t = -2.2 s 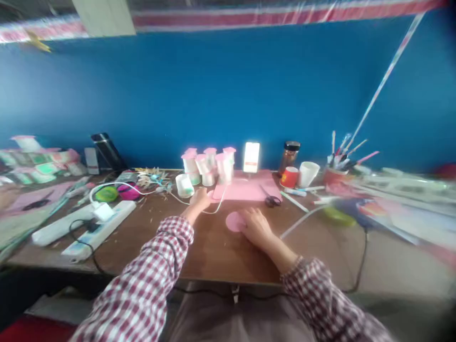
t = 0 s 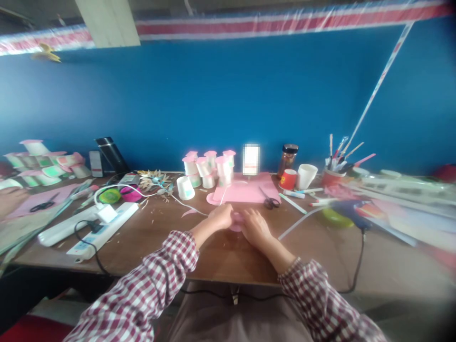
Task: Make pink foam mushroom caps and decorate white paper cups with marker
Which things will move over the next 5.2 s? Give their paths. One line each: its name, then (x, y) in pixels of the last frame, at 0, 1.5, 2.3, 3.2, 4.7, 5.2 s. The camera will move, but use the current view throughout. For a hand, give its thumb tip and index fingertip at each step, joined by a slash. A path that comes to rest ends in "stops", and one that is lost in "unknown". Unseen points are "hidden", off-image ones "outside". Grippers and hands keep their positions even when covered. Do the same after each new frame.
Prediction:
black-handled scissors: (269, 200) (269, 200) (269, 200) (270, 200) (239, 222) (241, 223)
pink foam circle: (237, 221) (243, 198) (243, 203) (242, 205) (222, 192) (224, 193)
left hand: (239, 224)/(234, 217) (237, 201)/(236, 200) (236, 201)/(234, 204) (237, 202)/(234, 206) (223, 192)/(218, 194) unknown
right hand: (242, 221)/(239, 215) (254, 205)/(250, 204) (263, 202)/(262, 194) (272, 200)/(273, 197) (240, 221)/(240, 216) (240, 219)/(240, 215)

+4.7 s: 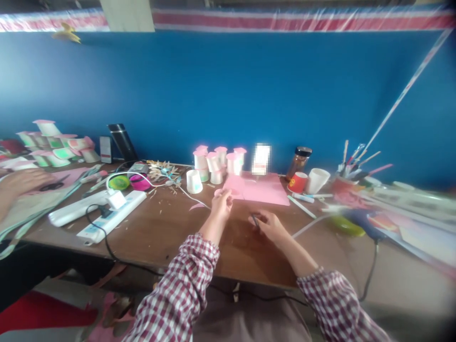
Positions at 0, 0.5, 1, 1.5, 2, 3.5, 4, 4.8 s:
black-handled scissors: (255, 219) (256, 220) (257, 219) (257, 219) (257, 219) (257, 219) (263, 216) (280, 204)
right hand: (250, 218)/(249, 214) (250, 217)/(249, 213) (250, 217)/(250, 213) (250, 217)/(250, 214) (251, 217)/(250, 213) (253, 216)/(251, 213) (258, 214)/(258, 209) (275, 200)/(274, 197)

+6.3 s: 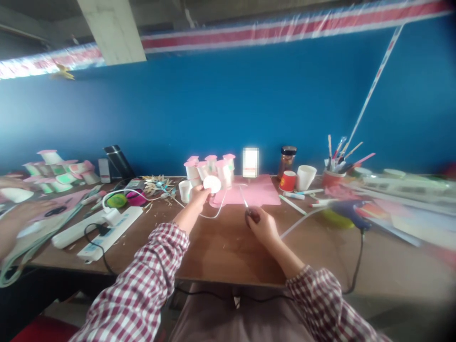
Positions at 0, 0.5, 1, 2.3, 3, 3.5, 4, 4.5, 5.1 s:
black-handled scissors: (249, 211) (245, 214) (245, 220) (246, 222) (246, 218) (272, 203) (266, 204) (263, 206) (262, 206)
pink foam circle: (212, 184) hidden hidden (229, 195) (242, 194) (250, 194) (213, 194) hidden hidden
right hand: (249, 217)/(247, 210) (242, 220)/(243, 214) (242, 222)/(241, 217) (244, 221)/(241, 216) (243, 221)/(243, 216) (269, 198)/(267, 201) (264, 200)/(265, 201) (261, 203)/(261, 203) (260, 202)/(260, 204)

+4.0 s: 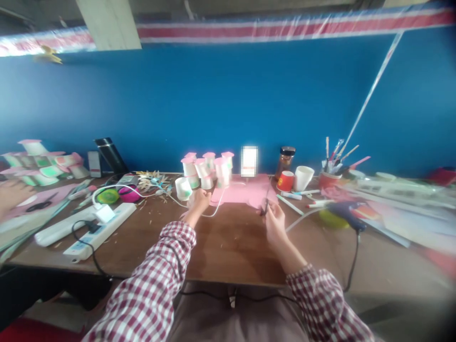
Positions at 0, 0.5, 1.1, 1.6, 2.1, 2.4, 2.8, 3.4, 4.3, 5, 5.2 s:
black-handled scissors: (265, 204) (262, 205) (261, 206) (260, 206) (261, 206) (260, 206) (259, 206) (259, 206) stops
pink foam circle: (214, 199) hidden hidden hidden hidden hidden hidden hidden (207, 205) stops
left hand: (214, 193)/(211, 196) (214, 200)/(208, 201) (215, 204)/(209, 202) (215, 200)/(211, 200) unknown
right hand: (264, 200)/(264, 201) (260, 202)/(260, 202) (259, 202)/(259, 204) (259, 202)/(257, 202) (258, 202)/(257, 203) (258, 202)/(258, 203) (257, 203)/(256, 202) stops

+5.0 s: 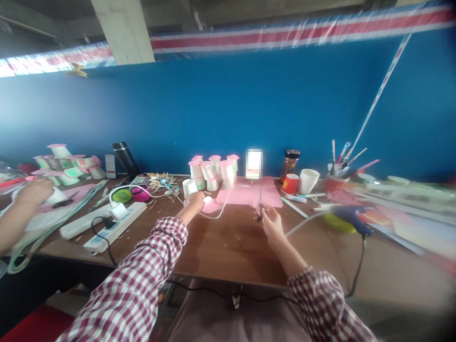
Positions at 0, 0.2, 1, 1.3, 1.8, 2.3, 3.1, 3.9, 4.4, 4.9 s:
black-handled scissors: (260, 209) (260, 210) (261, 209) (261, 208) (261, 209) (261, 209) (261, 209) (265, 208) (276, 207) (274, 205)
pink foam circle: (207, 200) (205, 200) (242, 209) (247, 214) (248, 215) (248, 214) (245, 216) stops
left hand: (204, 204)/(204, 202) (203, 199)/(202, 199) (239, 209)/(237, 211) (242, 213)/(243, 212) (244, 214)/(243, 215) (245, 215)/(243, 218) (215, 213)/(211, 215) (218, 217)/(212, 214) (218, 217)/(212, 215) (223, 215)/(221, 214)
right hand: (258, 206)/(257, 205) (257, 206)/(257, 205) (258, 206)/(258, 205) (259, 206)/(258, 204) (258, 206)/(258, 204) (259, 206)/(259, 205) (258, 205)/(258, 206) (263, 203)/(263, 204) (275, 200)/(273, 204) (272, 200)/(271, 204)

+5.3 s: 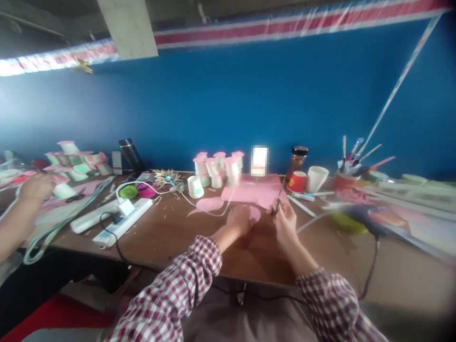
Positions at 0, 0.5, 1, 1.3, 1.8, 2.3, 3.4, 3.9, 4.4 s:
black-handled scissors: (278, 202) (276, 203) (276, 205) (275, 204) (270, 206) (266, 199) (266, 200) (266, 200) (261, 200)
pink foam circle: (253, 214) (253, 216) (251, 230) (245, 246) (243, 257) (242, 194) (253, 199) (252, 198) (244, 192)
left hand: (256, 217)/(251, 211) (253, 219)/(254, 220) (254, 233)/(253, 233) (255, 279)/(250, 239) (243, 258)/(248, 262) (247, 198)/(251, 196) (245, 205)/(252, 200) (252, 202)/(251, 207) (243, 198)/(241, 201)
right hand: (274, 200)/(274, 202) (274, 199)/(273, 201) (273, 199)/(272, 201) (272, 200)/(271, 201) (267, 202)/(267, 203) (261, 194)/(265, 195) (260, 200)/(266, 196) (260, 199)/(268, 194) (256, 198)/(260, 196)

